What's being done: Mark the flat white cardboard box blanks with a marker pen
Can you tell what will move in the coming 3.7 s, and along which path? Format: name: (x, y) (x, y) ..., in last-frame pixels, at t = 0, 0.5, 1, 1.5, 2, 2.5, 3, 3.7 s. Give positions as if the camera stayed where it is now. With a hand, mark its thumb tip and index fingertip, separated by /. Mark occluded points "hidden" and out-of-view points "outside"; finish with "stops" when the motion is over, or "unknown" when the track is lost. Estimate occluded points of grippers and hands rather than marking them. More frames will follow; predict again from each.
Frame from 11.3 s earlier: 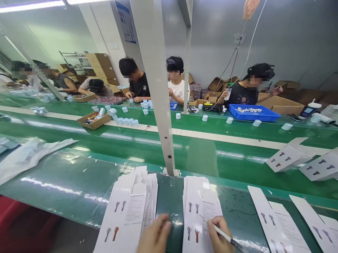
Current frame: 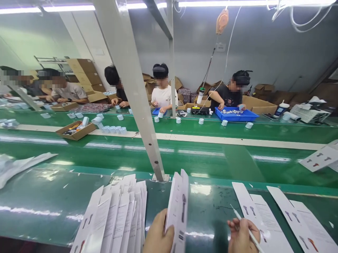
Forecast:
white marker pen: (249, 233) (219, 222) (193, 212) (200, 233) (196, 236) (196, 236) (195, 215) (193, 246)
flat white box blank: hidden (178, 214) (180, 213) (182, 219) (182, 221) (182, 222) (82, 238) (88, 244)
left hand: (176, 232)/(179, 217) (161, 227)/(162, 225) (164, 233)/(164, 231) (165, 235)/(164, 233) (162, 232)/(163, 232) (164, 232)/(166, 234) outside (157, 233)/(163, 230)

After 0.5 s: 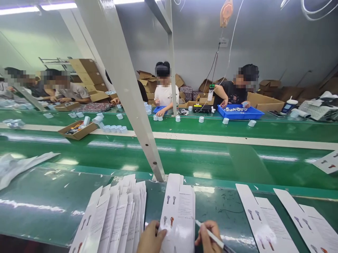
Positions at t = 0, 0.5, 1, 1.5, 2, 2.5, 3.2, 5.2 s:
white marker pen: (220, 225) (193, 214) (200, 236) (196, 239) (196, 239) (195, 216) (193, 250) (196, 223)
flat white box blank: (178, 214) (180, 214) (182, 219) (182, 222) (182, 223) (79, 239) (85, 246) hidden
left hand: (160, 228)/(161, 225) (163, 235)/(163, 232) (164, 236)/(163, 234) (161, 233)/(162, 233) (163, 233)/(165, 236) outside (155, 235)/(162, 231) unknown

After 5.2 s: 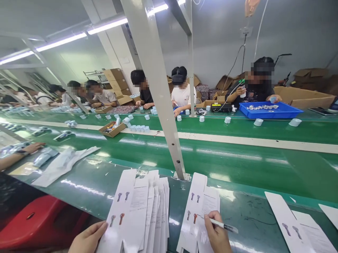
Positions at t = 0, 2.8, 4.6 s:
white marker pen: (219, 224) (218, 218) (220, 214)
right hand: (206, 214)/(208, 223) (207, 210)/(209, 216) (209, 205)/(210, 213)

